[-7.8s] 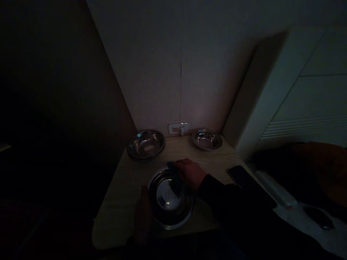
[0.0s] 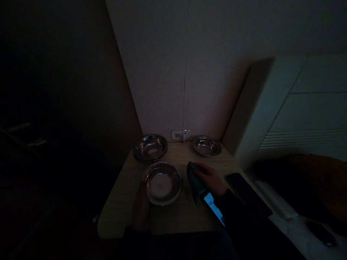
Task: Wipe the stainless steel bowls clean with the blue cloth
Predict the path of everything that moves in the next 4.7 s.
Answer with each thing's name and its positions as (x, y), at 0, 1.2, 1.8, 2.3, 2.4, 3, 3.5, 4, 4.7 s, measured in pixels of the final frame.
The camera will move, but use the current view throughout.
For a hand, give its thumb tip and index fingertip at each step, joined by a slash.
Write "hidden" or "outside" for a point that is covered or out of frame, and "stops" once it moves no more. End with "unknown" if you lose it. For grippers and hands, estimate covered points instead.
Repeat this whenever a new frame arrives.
stainless steel bowl: (162, 183) (163, 184) (163, 184) (163, 184) (163, 184) (164, 181) (164, 176) (170, 179) (170, 166)
blue cloth: (195, 183) (199, 212) (201, 215) (203, 203) (199, 206) (208, 201) (207, 198) (204, 194) (197, 162)
right hand: (193, 171)/(190, 165) (207, 203)/(200, 180) (215, 191)/(211, 192) (218, 193)/(220, 169) (218, 190)/(221, 170) (217, 191)/(213, 181) (215, 188)/(212, 180) (211, 183)/(209, 179) (198, 167)/(198, 158)

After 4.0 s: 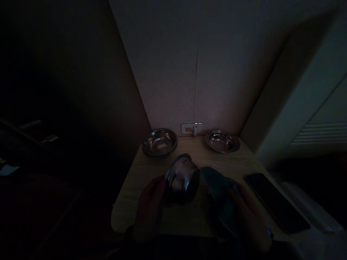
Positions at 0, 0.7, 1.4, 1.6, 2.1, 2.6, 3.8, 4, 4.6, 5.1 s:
stainless steel bowl: (181, 180) (180, 164) (177, 165) (177, 164) (177, 164) hidden (180, 169) (176, 169) (174, 168) (177, 168)
blue cloth: (220, 197) (211, 161) (192, 167) (192, 166) (183, 153) (186, 163) (187, 163) (180, 154) (180, 162) (193, 175)
left hand: (164, 179)/(168, 178) (168, 175)/(172, 170) (172, 178)/(174, 177) (174, 179)/(175, 180) (172, 177)/(177, 177) unknown
right hand: (229, 187)/(225, 180) (213, 167)/(212, 155) (188, 188)/(183, 172) (187, 183)/(180, 171) (183, 175)/(177, 163) (180, 175)/(173, 165) (179, 173)/(171, 166) (176, 171)/(170, 163) (181, 165)/(172, 158) (197, 161)/(192, 156)

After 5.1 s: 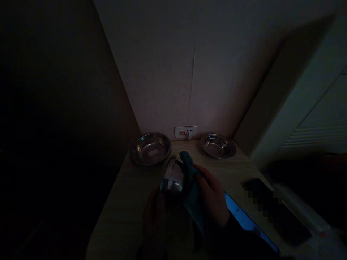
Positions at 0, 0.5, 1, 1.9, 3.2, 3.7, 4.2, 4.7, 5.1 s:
stainless steel bowl: (173, 181) (169, 179) (169, 177) (169, 179) (168, 184) (174, 186) (178, 183) (179, 187) (181, 191)
blue cloth: (192, 190) (192, 194) (181, 165) (183, 169) (190, 193) (192, 189) (189, 169) (187, 169) (184, 177)
left hand: (158, 193)/(161, 189) (160, 183)/(164, 184) (164, 184)/(168, 186) (164, 189)/(167, 189) (162, 193)/(164, 193) (170, 199)/(170, 200) (175, 197)/(175, 193) (176, 199)/(177, 195) (179, 199)/(181, 194)
right hand: (196, 173)/(190, 165) (195, 181)/(190, 172) (182, 190)/(172, 176) (188, 194)/(176, 178) (193, 179)/(184, 167) (197, 202)/(187, 186) (189, 196)/(179, 185) (184, 197)/(174, 188) (181, 199)/(173, 191)

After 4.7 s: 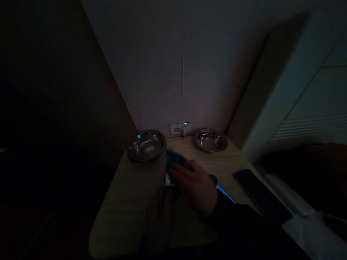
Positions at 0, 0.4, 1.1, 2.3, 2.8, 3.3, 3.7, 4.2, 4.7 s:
blue cloth: (177, 163) (175, 170) (179, 162) (172, 166) (192, 186) (191, 192) (187, 186) (178, 178) (176, 178)
left hand: (168, 191)/(170, 188) (170, 190)/(173, 187) (173, 189)/(178, 187) (169, 191)/(173, 189) (163, 195)/(167, 193) (165, 191)/(167, 190) (163, 193)/(162, 189) (167, 193)/(170, 194) (168, 192)/(169, 193)
right hand: (174, 188)/(165, 180) (171, 189)/(164, 182) (180, 183)/(170, 178) (172, 183)/(163, 180) (193, 168)/(189, 166) (189, 179)/(185, 168) (188, 188)/(181, 177) (179, 187)/(171, 180) (179, 187)/(169, 180)

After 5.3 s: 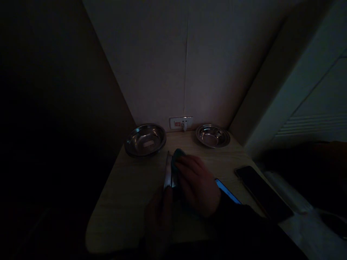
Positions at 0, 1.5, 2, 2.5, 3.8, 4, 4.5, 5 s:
stainless steel bowl: (172, 178) (169, 182) (160, 183) (165, 184) (165, 187) (170, 184) (164, 182) (157, 182)
blue cloth: (178, 162) (192, 185) (172, 179) (174, 172) (172, 176) (176, 165) (174, 168) (168, 172)
left hand: (169, 188)/(173, 189) (157, 195)/(158, 197) (159, 188)/(166, 190) (166, 193)/(170, 195) (167, 193)/(173, 198) (167, 192)/(174, 197) (159, 190)/(166, 195) (157, 189)/(164, 193)
right hand: (180, 183)/(171, 173) (192, 165)/(184, 162) (178, 195)/(167, 184) (181, 187)/(169, 178) (179, 188)/(165, 184) (182, 189)/(168, 182) (178, 191)/(165, 182) (172, 194)/(159, 186)

